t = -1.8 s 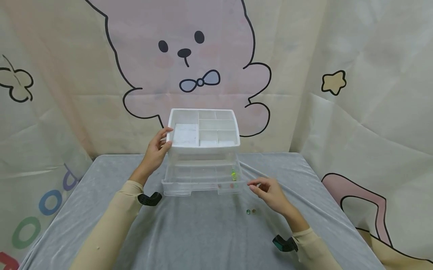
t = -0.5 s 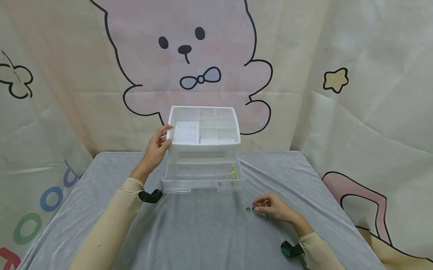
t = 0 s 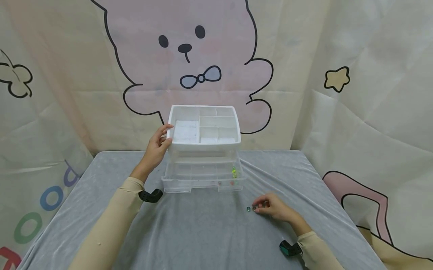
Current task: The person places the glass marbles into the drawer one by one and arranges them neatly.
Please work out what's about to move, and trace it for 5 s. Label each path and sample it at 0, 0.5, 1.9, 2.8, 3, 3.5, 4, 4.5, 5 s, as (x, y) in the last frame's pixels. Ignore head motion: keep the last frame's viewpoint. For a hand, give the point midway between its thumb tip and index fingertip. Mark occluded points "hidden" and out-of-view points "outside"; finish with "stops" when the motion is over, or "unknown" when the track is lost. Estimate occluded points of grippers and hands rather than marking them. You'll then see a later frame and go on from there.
amber-tinted glass marble: (254, 208) (254, 207) (254, 188) (255, 175) (252, 174) (239, 170) (231, 169) hidden hidden
right hand: (258, 212) (258, 210) (258, 192) (260, 179) (256, 177) (244, 173) (236, 172) (233, 172) (240, 169)

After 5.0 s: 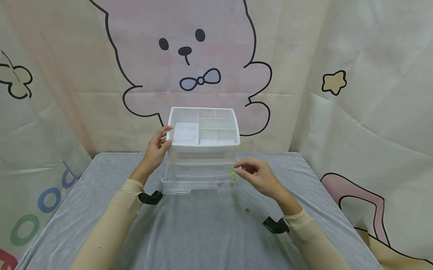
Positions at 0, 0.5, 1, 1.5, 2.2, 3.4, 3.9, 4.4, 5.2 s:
green glass marble: (247, 211) (247, 211) (247, 211) (247, 211) (247, 211) (247, 209) (247, 209) (246, 207) (249, 185)
right hand: (239, 171) (245, 174) (251, 181) (252, 190) (250, 202) (250, 212) (250, 212) (249, 211) (251, 189)

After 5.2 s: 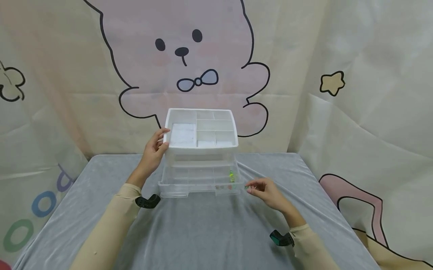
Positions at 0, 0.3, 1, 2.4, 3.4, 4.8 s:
green glass marble: (247, 188) (248, 181) (249, 169) (233, 166) (230, 167) hidden
right hand: (250, 191) (252, 184) (251, 173) (236, 170) stops

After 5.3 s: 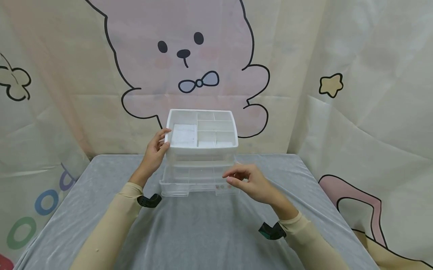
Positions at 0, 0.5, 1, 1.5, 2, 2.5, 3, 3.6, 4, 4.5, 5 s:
right hand: (228, 181) (223, 191) (213, 205) (208, 207) (202, 206) (202, 200) (204, 191) (207, 188) stops

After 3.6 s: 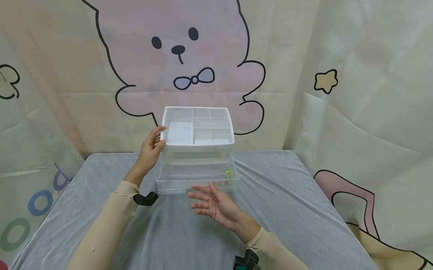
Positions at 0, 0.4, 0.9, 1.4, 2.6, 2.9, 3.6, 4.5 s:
clear plastic drawer: (197, 175) (197, 173) (197, 172) hidden (197, 164) (197, 163) (197, 159) (197, 154)

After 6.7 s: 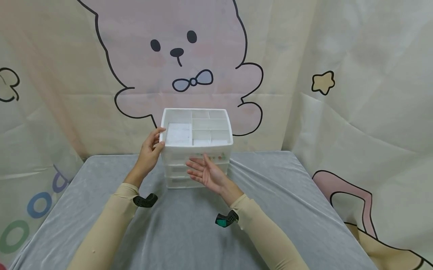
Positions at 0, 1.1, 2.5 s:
left hand: (166, 134) (165, 133) (150, 142)
right hand: (199, 157) (201, 157) (213, 162)

